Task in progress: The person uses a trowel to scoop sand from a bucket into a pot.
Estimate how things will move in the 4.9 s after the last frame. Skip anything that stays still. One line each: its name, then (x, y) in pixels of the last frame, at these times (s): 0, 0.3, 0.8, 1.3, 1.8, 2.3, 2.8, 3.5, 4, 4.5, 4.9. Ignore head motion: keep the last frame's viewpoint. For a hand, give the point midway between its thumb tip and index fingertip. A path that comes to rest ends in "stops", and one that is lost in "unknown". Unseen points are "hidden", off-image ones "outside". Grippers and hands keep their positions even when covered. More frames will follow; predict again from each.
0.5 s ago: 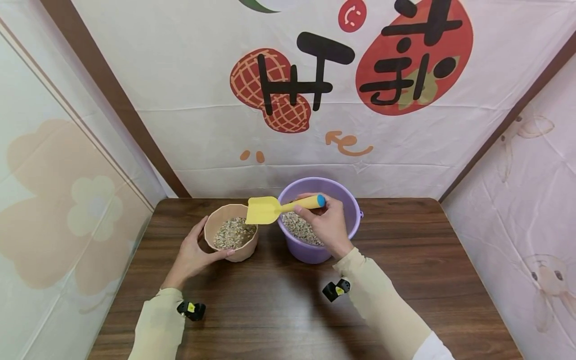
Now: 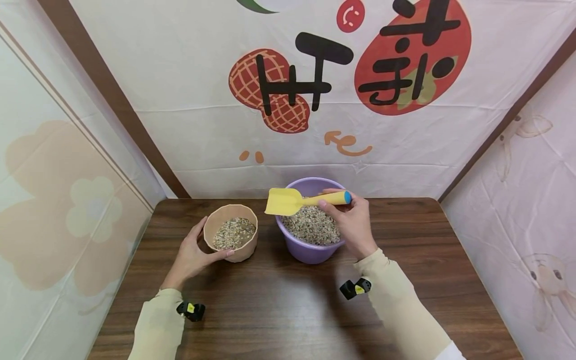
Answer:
yellow trowel with blue handle tip: (304, 202) (316, 202) (332, 203) (344, 206) (346, 211) (346, 212) (344, 212) (344, 212) (342, 212) stops
right hand: (309, 196) (319, 197) (336, 199) (349, 203) (350, 207) (349, 208) (348, 208) (348, 209) stops

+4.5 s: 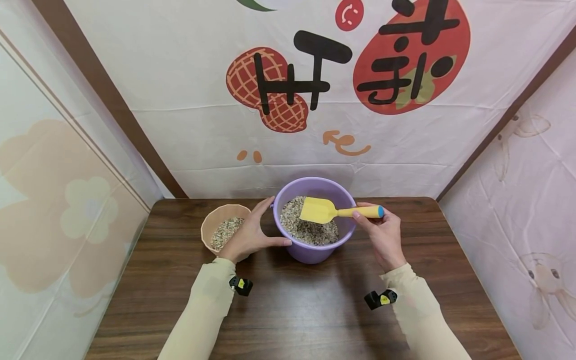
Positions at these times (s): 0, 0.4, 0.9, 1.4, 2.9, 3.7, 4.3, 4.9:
yellow trowel with blue handle tip: (339, 212) (338, 213) (336, 218) (332, 219) (324, 217) (318, 212) (326, 209) (340, 208)
right hand: (343, 208) (342, 207) (339, 211) (334, 212) (322, 210) (321, 206) (334, 205) (349, 205)

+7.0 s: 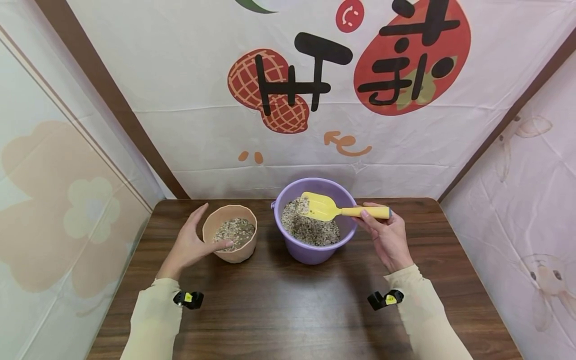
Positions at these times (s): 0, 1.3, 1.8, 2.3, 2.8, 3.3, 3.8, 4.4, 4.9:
yellow trowel with blue handle tip: (341, 211) (340, 212) (336, 211) (305, 210) (282, 206) (274, 205) stops
right hand: (350, 207) (349, 208) (345, 208) (314, 205) (288, 199) (277, 198) stops

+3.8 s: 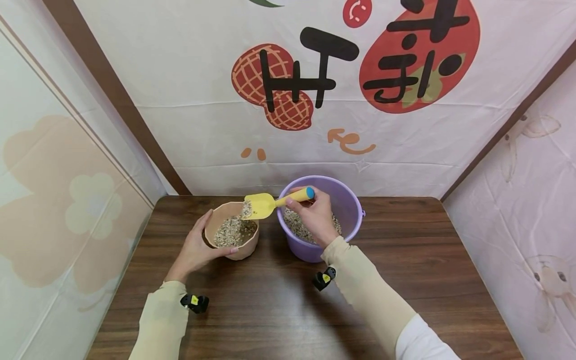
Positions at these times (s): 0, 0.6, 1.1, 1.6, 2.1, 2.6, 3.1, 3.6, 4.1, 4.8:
yellow trowel with blue handle tip: (277, 203) (279, 202) (279, 201) (280, 199) (283, 199) (291, 202) (307, 203) (327, 204) (344, 208) (353, 211)
right hand: (277, 196) (278, 195) (275, 195) (276, 195) (282, 194) (297, 196) (315, 197) (335, 200) (353, 205) (362, 208)

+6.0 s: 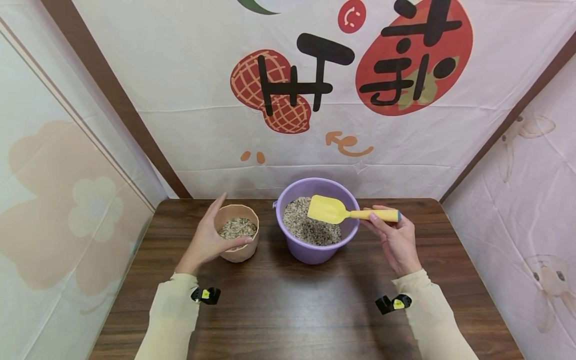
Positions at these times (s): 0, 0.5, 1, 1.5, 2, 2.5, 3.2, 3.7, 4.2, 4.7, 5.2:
yellow trowel with blue handle tip: (350, 214) (350, 215) (350, 215) (350, 216) (347, 217) (339, 219) (331, 219) (330, 218) (325, 216) (320, 211) (322, 212)
left hand: (227, 214) (260, 217) (275, 216) stops
right hand: (360, 210) (360, 210) (359, 211) (358, 210) (351, 209) (339, 210) (328, 211) (328, 210) (322, 207) (320, 204) (327, 205)

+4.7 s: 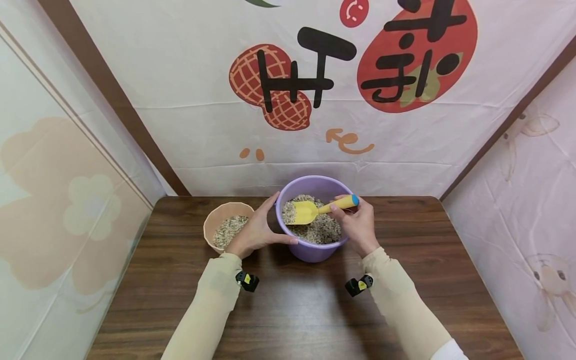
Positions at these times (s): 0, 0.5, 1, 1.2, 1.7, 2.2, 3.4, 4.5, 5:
yellow trowel with blue handle tip: (320, 210) (322, 210) (329, 208) (334, 206) (344, 205) (347, 210) (346, 212) (340, 210) (326, 209)
left hand: (278, 214) (277, 214) (277, 213) (277, 213) (277, 213) (277, 213) (257, 208) (208, 227) (208, 230)
right hand: (320, 203) (328, 203) (339, 202) (344, 201) (355, 200) (358, 206) (358, 207) (351, 205) (336, 205)

